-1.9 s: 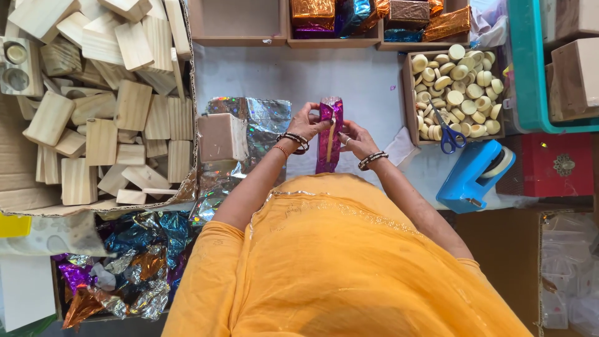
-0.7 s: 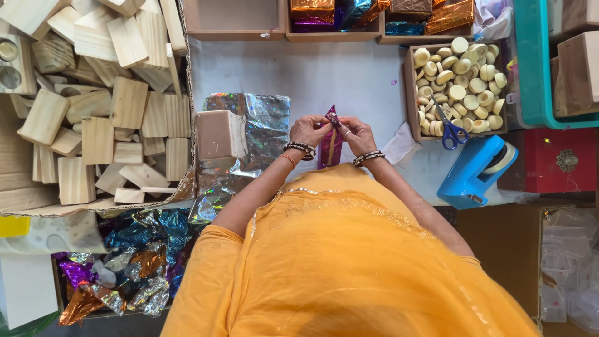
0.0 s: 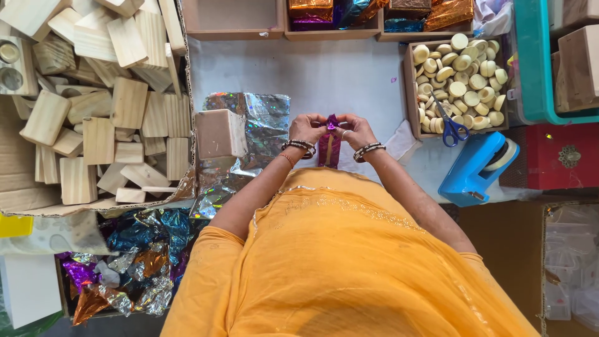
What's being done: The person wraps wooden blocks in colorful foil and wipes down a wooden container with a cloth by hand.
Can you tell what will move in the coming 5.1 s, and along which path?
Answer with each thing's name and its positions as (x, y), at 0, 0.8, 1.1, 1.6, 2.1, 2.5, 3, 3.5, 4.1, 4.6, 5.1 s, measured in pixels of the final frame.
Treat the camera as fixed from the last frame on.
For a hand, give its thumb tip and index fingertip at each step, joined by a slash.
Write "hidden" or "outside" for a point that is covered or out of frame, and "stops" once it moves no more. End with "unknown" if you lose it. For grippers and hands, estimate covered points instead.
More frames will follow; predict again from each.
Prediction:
left hand: (330, 128)/(326, 123) (326, 131)/(330, 122) (326, 123)/(326, 119) (326, 137)/(324, 122) (330, 136)/(329, 120) (330, 137)/(328, 122) (336, 140)/(335, 125) (331, 136)/(329, 121) stops
right hand: (333, 129)/(332, 122) (338, 129)/(335, 123) (335, 126)/(330, 118) (336, 135)/(331, 123) (338, 136)/(332, 123) (371, 134)/(368, 125) (523, 186)/(523, 185) (348, 138)/(342, 127) (344, 136)/(342, 126) (334, 141)/(335, 124) (332, 142)/(332, 130)

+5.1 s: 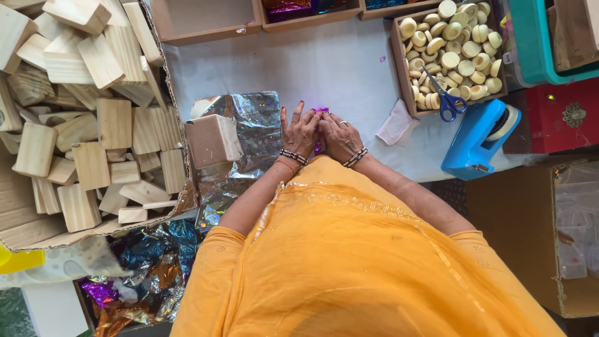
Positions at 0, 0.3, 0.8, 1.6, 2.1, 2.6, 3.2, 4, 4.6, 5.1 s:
wooden block wrapped in purple foil: (319, 132) (326, 135) (327, 142) (329, 140) (329, 141) (327, 138) (326, 140) (326, 140) (327, 137) (323, 133)
right hand: (322, 134)/(321, 122) (346, 127)/(346, 115) (516, 163)/(518, 168) (504, 174)/(501, 173) (486, 182)/(480, 186) (403, 146)/(401, 149) (325, 113)/(331, 118) (325, 116)/(331, 128) (332, 129)/(339, 143) (331, 144)/(335, 142)

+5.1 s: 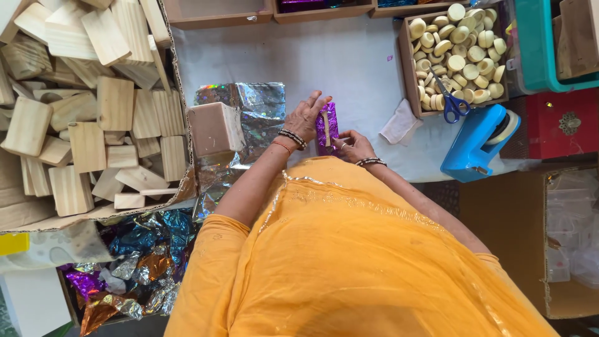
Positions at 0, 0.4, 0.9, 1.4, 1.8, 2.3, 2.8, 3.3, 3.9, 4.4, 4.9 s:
wooden block wrapped in purple foil: (328, 128) (329, 129) (338, 118) (334, 95) (329, 112) (332, 111) (332, 116) stops
left hand: (320, 121)/(329, 96) (312, 122)/(328, 100) (318, 121)/(324, 100) (343, 124)/(315, 107) (319, 103)/(318, 89) (323, 110)/(318, 99) (333, 116)/(330, 101) (334, 119)/(326, 86) (326, 122)/(331, 117) (332, 128)/(336, 123) (333, 124)/(332, 100)
right hand: (334, 140)/(338, 138) (340, 135)/(341, 132) (356, 111)/(363, 105) (337, 107)/(344, 92) (339, 121)/(335, 102) (341, 116)/(344, 101) (342, 119)/(337, 103) (340, 121)/(343, 91) (346, 120)/(343, 114) (351, 126)/(345, 122) (349, 125)/(342, 122)

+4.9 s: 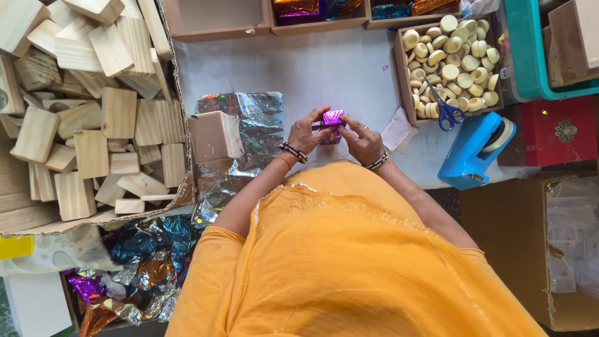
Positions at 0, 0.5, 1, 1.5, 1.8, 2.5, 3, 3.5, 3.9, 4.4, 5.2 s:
left hand: (331, 130)/(330, 106) (334, 129)/(330, 108) (336, 131)/(328, 110) (335, 123)/(324, 110) (333, 115)/(323, 106) (330, 112)/(320, 106) (328, 109)/(321, 107) (321, 113)/(318, 111) (323, 114)/(319, 114) (322, 115)/(318, 112) (316, 119)/(311, 117)
right hand: (347, 131)/(339, 128) (339, 128)/(344, 106) (342, 128)/(343, 105) (345, 128)/(342, 102) (341, 125)/(345, 101) (342, 135)/(333, 109) (420, 137)/(417, 128) (513, 189)/(512, 192) (495, 175)/(492, 179) (494, 194)/(488, 198) (480, 200)/(477, 202)

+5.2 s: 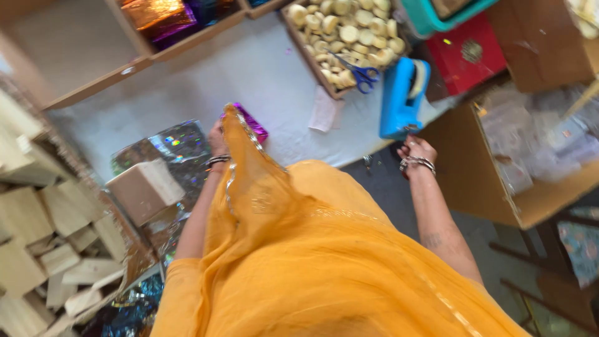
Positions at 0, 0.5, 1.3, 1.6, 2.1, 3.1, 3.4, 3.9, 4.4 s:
wooden block wrapped in purple foil: (250, 123) (244, 125) (244, 123) (245, 123) (245, 123) (239, 117) (240, 114) (240, 108) (238, 105)
left hand: (234, 122)/(230, 121) (238, 118)/(232, 117) (241, 116)/(232, 117) (242, 117)/(233, 115) (241, 116)/(233, 115) (229, 111)/(230, 108) (226, 108)/(230, 105) (233, 111)/(235, 111) (214, 107)/(230, 111)
right hand: (410, 136)/(409, 139) (353, 128)/(353, 128) (244, 112)/(251, 118) (244, 108)/(250, 111) (247, 109)/(254, 114) (262, 121)/(270, 122) (255, 115)/(252, 111) (255, 122)/(252, 98) (253, 121)/(244, 106)

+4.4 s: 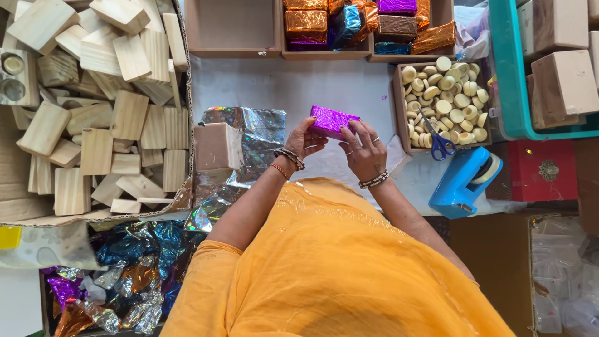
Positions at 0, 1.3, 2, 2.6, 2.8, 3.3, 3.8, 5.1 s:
wooden block wrapped in purple foil: (334, 124) (417, 51) outside outside outside stops
left hand: (312, 117)/(321, 127) (301, 147)/(301, 142) (304, 141)/(304, 137) (305, 140)/(305, 137) (306, 141)/(306, 137) (302, 143)/(301, 139) (304, 158)/(302, 145) (281, 153)/(278, 136)
right hand: (342, 141)/(345, 126) (427, 65)/(426, 64) (441, 0)/(445, 11) (440, 2)/(448, 11) (409, 46)/(404, 54) (380, 167)/(384, 154) (382, 158)/(385, 152) (342, 165)/(334, 144)

